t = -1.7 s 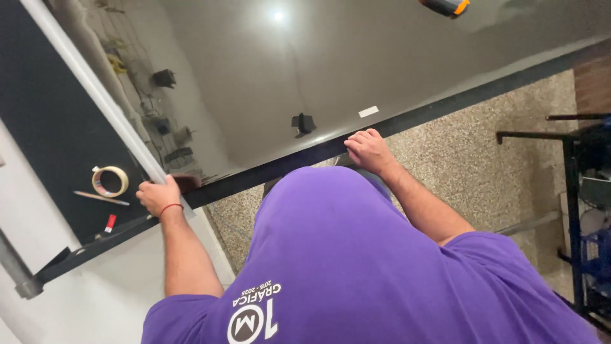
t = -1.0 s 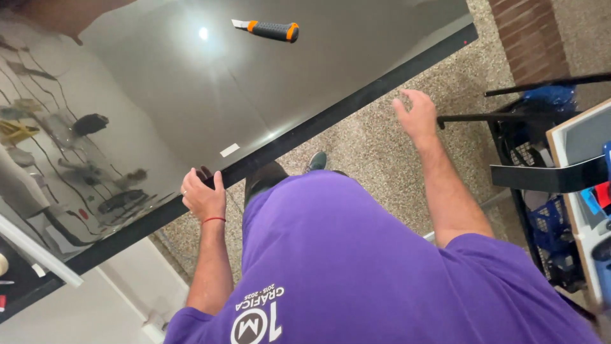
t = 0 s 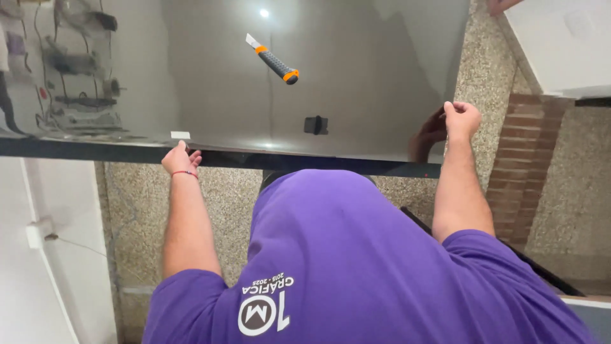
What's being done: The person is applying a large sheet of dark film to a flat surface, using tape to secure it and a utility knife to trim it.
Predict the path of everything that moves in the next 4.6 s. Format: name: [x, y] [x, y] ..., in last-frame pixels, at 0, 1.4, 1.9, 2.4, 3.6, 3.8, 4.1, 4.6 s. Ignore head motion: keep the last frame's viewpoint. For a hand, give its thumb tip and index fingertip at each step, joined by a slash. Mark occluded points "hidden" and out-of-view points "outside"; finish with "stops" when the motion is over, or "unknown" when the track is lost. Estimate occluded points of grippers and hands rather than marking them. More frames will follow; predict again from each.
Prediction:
large dark film sheet: [248, 76] [261, 73] [264, 79] [266, 91] [254, 61] [230, 48] [209, 34] [181, 30]
left hand: [180, 139]/[181, 143] [195, 144]/[200, 148] [202, 147]/[206, 152] [208, 151]/[211, 157] [211, 165]/[194, 146] [201, 162]/[182, 143] [178, 152]/[158, 136] [145, 143]/[126, 131]
right hand: [447, 101]/[455, 101] [466, 104]/[467, 106] [472, 108]/[474, 112] [473, 116]/[476, 120] [242, 161]/[235, 145] [230, 163]/[223, 147] [212, 151]/[204, 138] [175, 142]/[165, 126]

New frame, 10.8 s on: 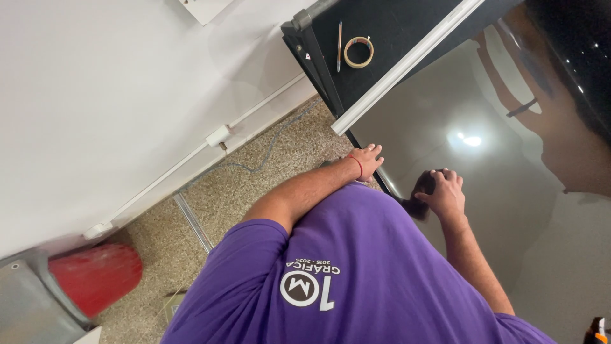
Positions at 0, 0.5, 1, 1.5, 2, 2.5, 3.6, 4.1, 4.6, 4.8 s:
large dark film sheet: [516, 180] [514, 181] [514, 180] [513, 181] [513, 182] [519, 195] [488, 246] [488, 252] [512, 269] [513, 269]
left hand: [370, 182]/[381, 158] [370, 182]/[381, 158] [370, 182]/[381, 159] [371, 182]/[381, 159] [370, 182]/[381, 159] [368, 179]/[378, 157] [378, 203]/[390, 190] [379, 223]/[395, 207] [401, 248]/[408, 226] [409, 251]/[415, 233]
right hand: [417, 198]/[433, 171] [416, 198]/[433, 171] [416, 198]/[433, 172] [416, 199]/[433, 172] [416, 198]/[433, 172] [416, 204]/[436, 183] [438, 319]/[464, 318] [443, 295]/[470, 294] outside/[501, 343] outside

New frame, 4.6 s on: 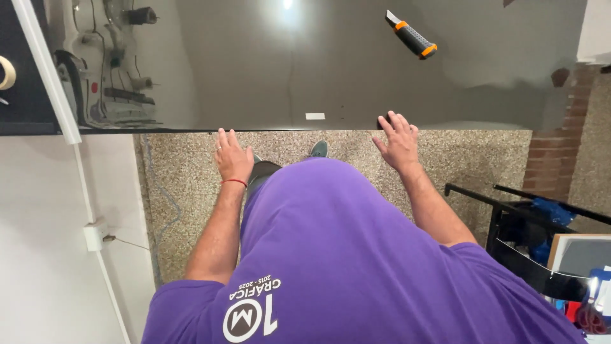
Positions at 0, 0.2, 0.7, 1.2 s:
large dark film sheet: [315, 65] [319, 63] [326, 59] [326, 60]
left hand: [250, 151]/[231, 132] [256, 145]/[241, 131] [222, 128]/[191, 118] [183, 124]/[190, 130]
right hand: [373, 138]/[379, 118] [410, 131]/[421, 117] [460, 117]/[478, 133] [474, 126]/[478, 134]

